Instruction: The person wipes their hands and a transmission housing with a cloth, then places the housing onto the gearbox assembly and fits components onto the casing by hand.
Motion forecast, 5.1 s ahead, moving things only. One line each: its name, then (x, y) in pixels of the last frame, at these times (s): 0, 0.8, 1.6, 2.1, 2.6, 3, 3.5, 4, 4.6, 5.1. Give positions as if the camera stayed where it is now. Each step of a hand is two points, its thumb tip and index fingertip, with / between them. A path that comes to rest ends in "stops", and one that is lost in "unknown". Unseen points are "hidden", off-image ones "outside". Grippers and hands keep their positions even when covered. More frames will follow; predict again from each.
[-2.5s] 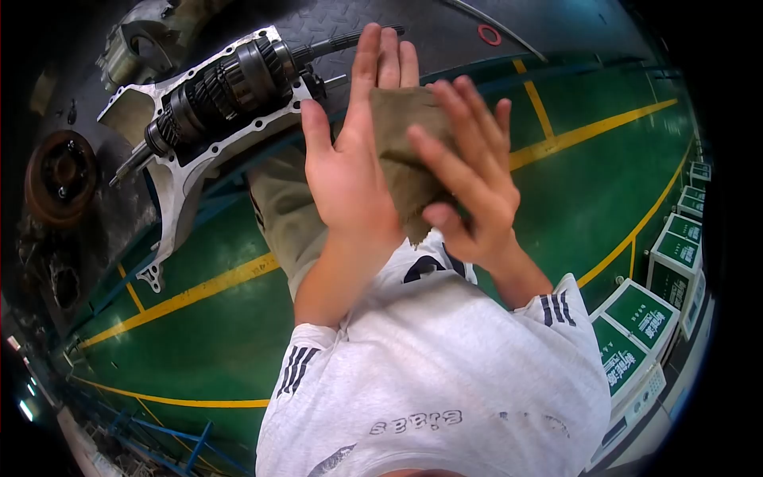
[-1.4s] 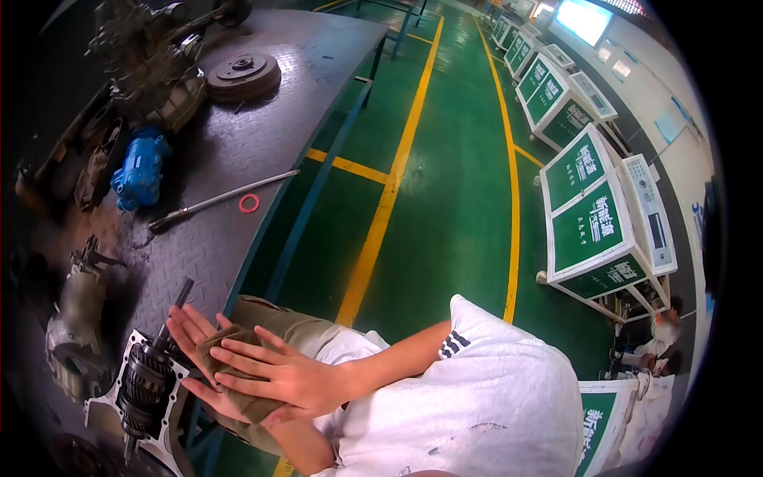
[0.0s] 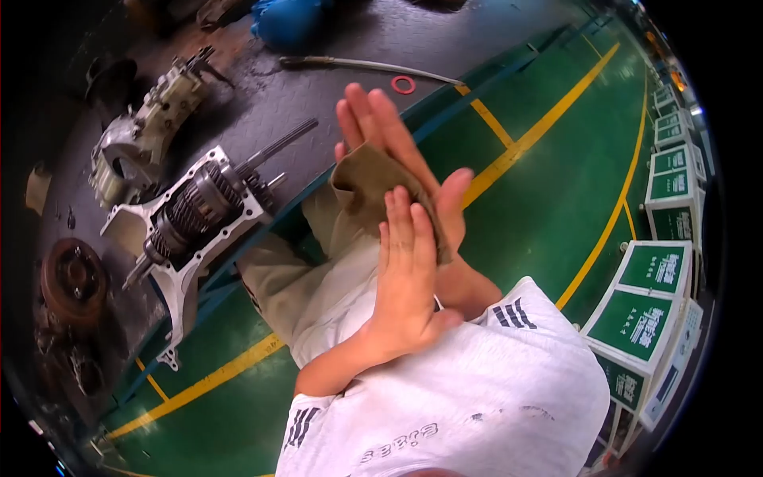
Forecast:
olive-brown cloth: (379, 197) (307, 249) (260, 252) (262, 293) (262, 291) (228, 318) (249, 298) (236, 335) (243, 276) (281, 271)
left hand: (468, 324)/(411, 198) (297, 244)/(257, 175) (202, 250)/(208, 178) (215, 251)/(251, 301) (220, 245)/(245, 286) (166, 299)/(198, 315) (202, 275)/(225, 258) (191, 297)/(232, 337) (193, 279)/(213, 214) (270, 334)/(230, 194)
right hand: (499, 177)/(370, 94) (366, 310)/(296, 191) (425, 227)/(328, 154) (372, 191)/(284, 212) (304, 339)/(273, 262) (328, 349)/(289, 266) (305, 352)/(263, 259) (327, 292)/(281, 258) (282, 326)/(249, 266) (299, 251)/(259, 189)

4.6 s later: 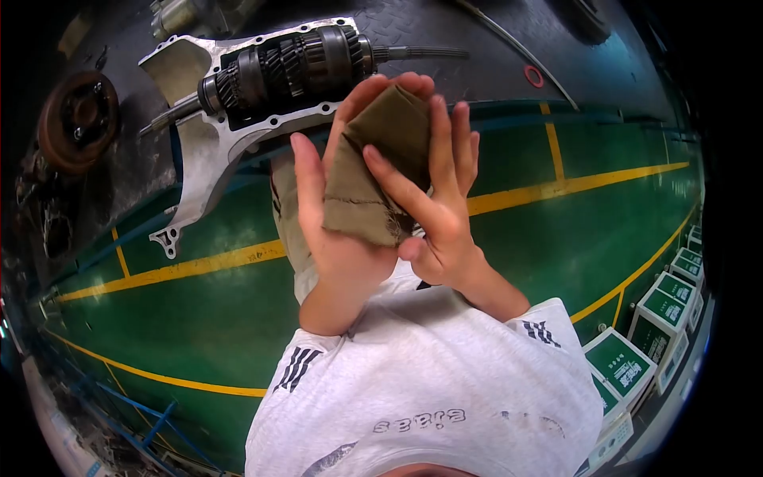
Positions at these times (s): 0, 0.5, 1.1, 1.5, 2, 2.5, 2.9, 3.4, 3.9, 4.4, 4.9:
olive-brown cloth: (376, 167) (465, 187) (470, 127) (485, 177) (398, 201) (443, 145) (396, 166) (354, 209) (372, 211) (389, 220) (490, 152)
left hand: (286, 140)/(379, 69) (446, 268)/(436, 60) (540, 250)/(513, 119) (515, 230)/(469, 91) unknown
right hand: (401, 255)/(370, 159) (509, 178)/(439, 80) (565, 150)/(493, 63) (512, 191)/(467, 94) (404, 278)/(384, 193) (425, 260)/(371, 137) (365, 241)/(338, 190) (360, 290)/(338, 203) (379, 313)/(355, 216) (404, 281)/(378, 176) (537, 167)/(462, 87)

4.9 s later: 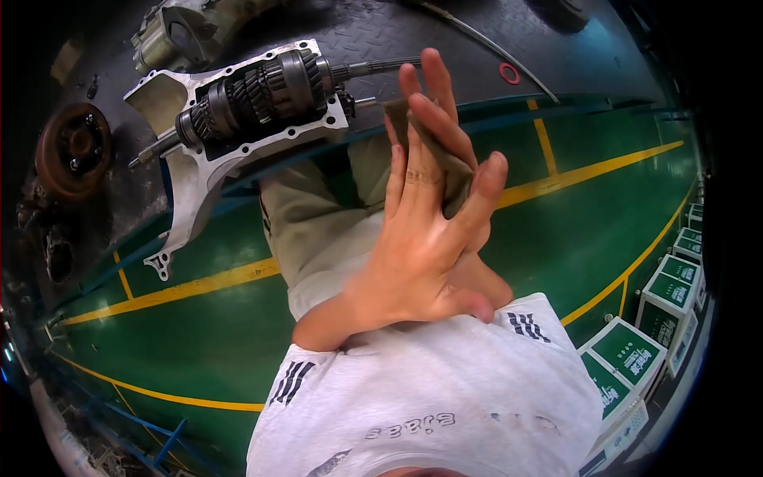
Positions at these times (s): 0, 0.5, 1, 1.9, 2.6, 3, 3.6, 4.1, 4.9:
olive-brown cloth: (435, 161) (415, 164) (453, 170) (430, 177) (351, 225) (292, 230) (273, 258) (313, 247) (275, 253)
left hand: (477, 329)/(496, 173) (494, 322)/(490, 160) (503, 324)/(534, 202) (501, 310)/(517, 225) (333, 203)/(357, 147) (322, 201)/(326, 153) (257, 218)/(266, 169) (263, 221)/(318, 170) (228, 231)/(258, 178)
right hand: (489, 169)/(399, 101) (457, 180)/(387, 188) (466, 136)/(430, 144) (430, 161)/(417, 120) (360, 219)/(351, 120) (321, 294)/(296, 235) (314, 304)/(292, 258) (291, 343)/(256, 272) (298, 323)/(276, 254)

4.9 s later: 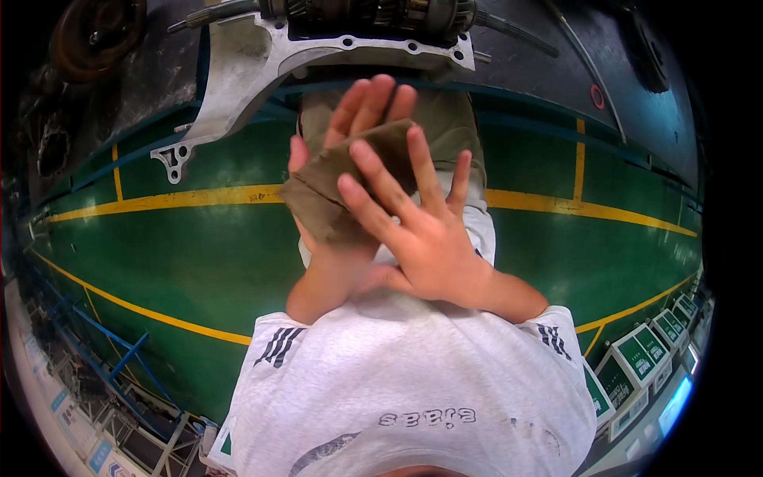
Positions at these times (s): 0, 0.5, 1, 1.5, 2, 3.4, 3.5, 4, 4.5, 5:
olive-brown cloth: (348, 181) (344, 191) (353, 181) (355, 190) (346, 167) (363, 189) (356, 200) (349, 222) (294, 188) (331, 226)
left hand: (287, 135)/(357, 80) (259, 137)/(329, 94) (271, 137)/(338, 70) (251, 138)/(362, 100) (256, 142)/(304, 102) (285, 144)/(337, 122) (276, 135)/(336, 124) (292, 139)/(321, 209) (230, 149)/(255, 169) (274, 145)/(304, 213)
right hand: (352, 278)/(343, 182) (354, 293)/(341, 208) (362, 267)/(354, 176) (450, 192)/(363, 193) (490, 170)/(393, 142) (376, 265)/(360, 186) (377, 257)/(364, 181) (392, 264)/(356, 221) (469, 233)/(415, 169) (497, 174)/(387, 156)

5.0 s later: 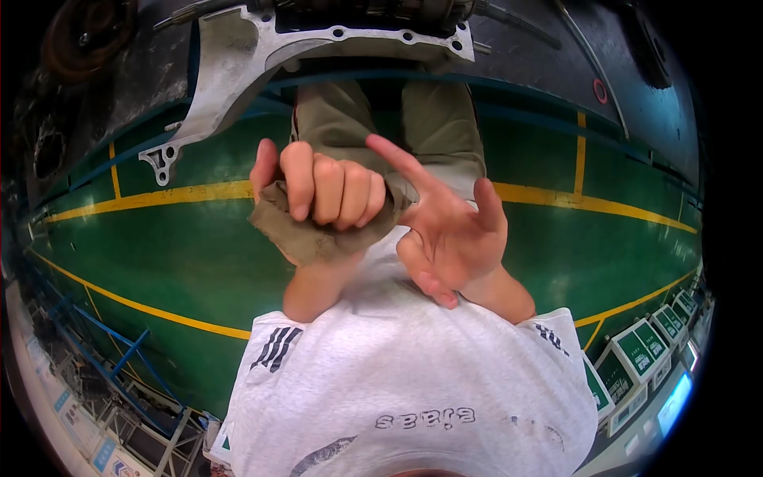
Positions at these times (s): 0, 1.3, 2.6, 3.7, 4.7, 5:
olive-brown cloth: (322, 227) (343, 223) (648, 123) (187, 197) (231, 186) (231, 186)
left hand: (261, 143)/(293, 214) (302, 150)/(325, 209) (232, 235)/(277, 252) (178, 202)/(181, 195) (223, 187)/(226, 182) (223, 189)/(227, 184)
right hand: (496, 171)/(381, 151) (393, 235)/(399, 173) (644, 144)/(659, 132) unknown

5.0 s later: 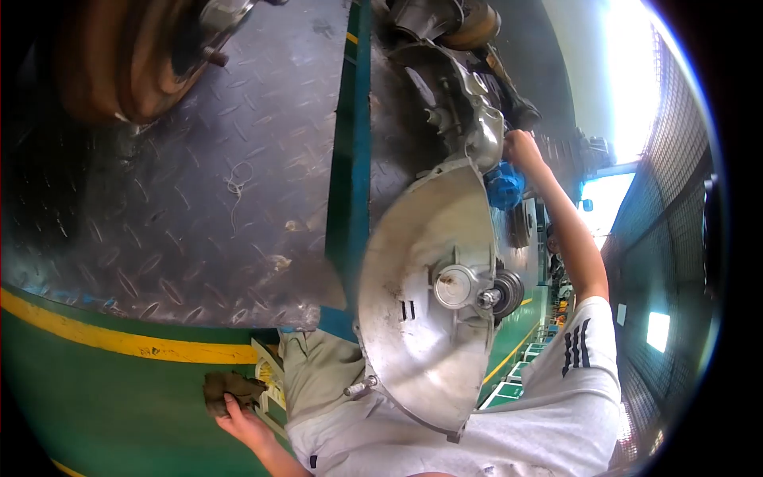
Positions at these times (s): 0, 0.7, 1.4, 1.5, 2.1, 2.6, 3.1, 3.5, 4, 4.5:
olive-brown cloth: (230, 391) (239, 440) (293, 451) (272, 423) (208, 295) (390, 400) (576, 263) (553, 170) (528, 192) (524, 187)
silver transmission housing cover: (455, 105) (456, 129) (485, 186) (489, 194) (511, 245) (514, 243) (511, 241) (511, 233) (517, 237) (509, 233)
left hand: (225, 397)/(213, 384) (237, 453)/(216, 435) outside (270, 464)/(216, 448) (175, 317)/(157, 265) outside/(433, 461) (607, 282)/(622, 234) (565, 167)/(563, 146) (525, 203)/(518, 192) (531, 193)/(510, 185)
right hand: (504, 142)/(507, 145) (509, 152)/(508, 153) (523, 226)/(518, 222) (525, 234)/(520, 230) (535, 277)/(530, 280) (525, 287)/(545, 258) (516, 273)/(534, 244) (517, 272)/(532, 249) (520, 272)/(534, 252) (516, 270)/(527, 246)

